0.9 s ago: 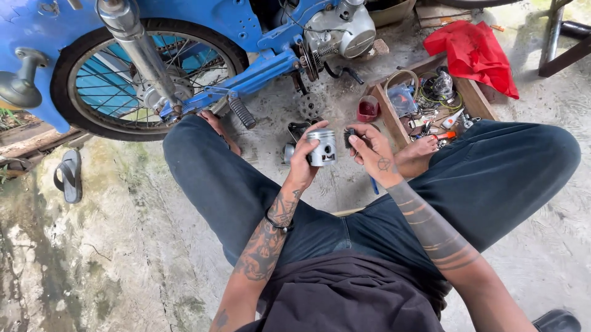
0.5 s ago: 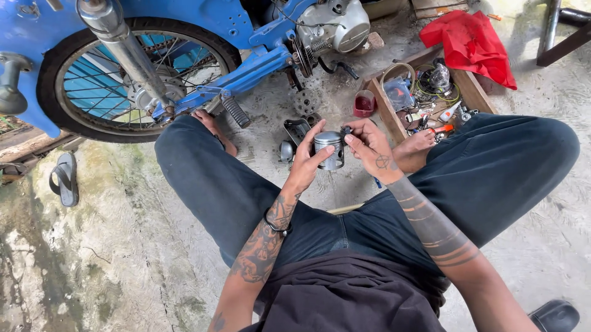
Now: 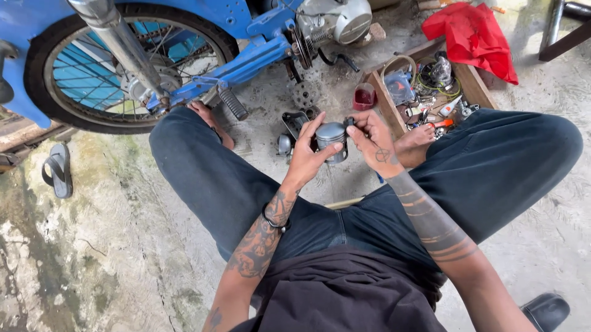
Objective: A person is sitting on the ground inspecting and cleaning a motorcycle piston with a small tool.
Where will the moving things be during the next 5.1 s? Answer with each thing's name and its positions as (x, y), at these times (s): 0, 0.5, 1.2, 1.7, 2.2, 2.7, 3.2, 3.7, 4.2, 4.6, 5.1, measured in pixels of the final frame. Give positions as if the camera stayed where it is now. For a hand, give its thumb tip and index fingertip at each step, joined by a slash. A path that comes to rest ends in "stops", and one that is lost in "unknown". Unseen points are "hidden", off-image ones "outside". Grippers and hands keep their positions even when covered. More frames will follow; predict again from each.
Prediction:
silver motorcycle piston: (331, 142) (332, 142) (329, 142) (329, 143) (331, 139) (318, 139) (318, 143) (321, 144) (320, 141) (323, 147) (326, 147)
small blue-handled tool with black tip: (350, 125) (350, 125) (349, 126) (348, 129) (365, 111) (349, 131) (341, 134) (341, 134) (348, 130) stops
left hand: (340, 144)/(323, 113) (339, 143)/(322, 114) (341, 144)/(323, 119) (341, 146)/(320, 119) (324, 135)/(320, 115) (311, 134)/(322, 117) (322, 143)/(321, 116) (330, 147)/(324, 121) (307, 138)/(312, 113) (317, 140)/(318, 115) (320, 143)/(321, 115)
right hand: (350, 127)/(350, 117) (350, 127)/(350, 116) (347, 129)/(349, 117) (347, 132)/(350, 120) (364, 110)/(363, 100) (352, 133)/(346, 118) (341, 135)/(337, 124) (340, 136)/(338, 127) (343, 134)/(343, 120) stops

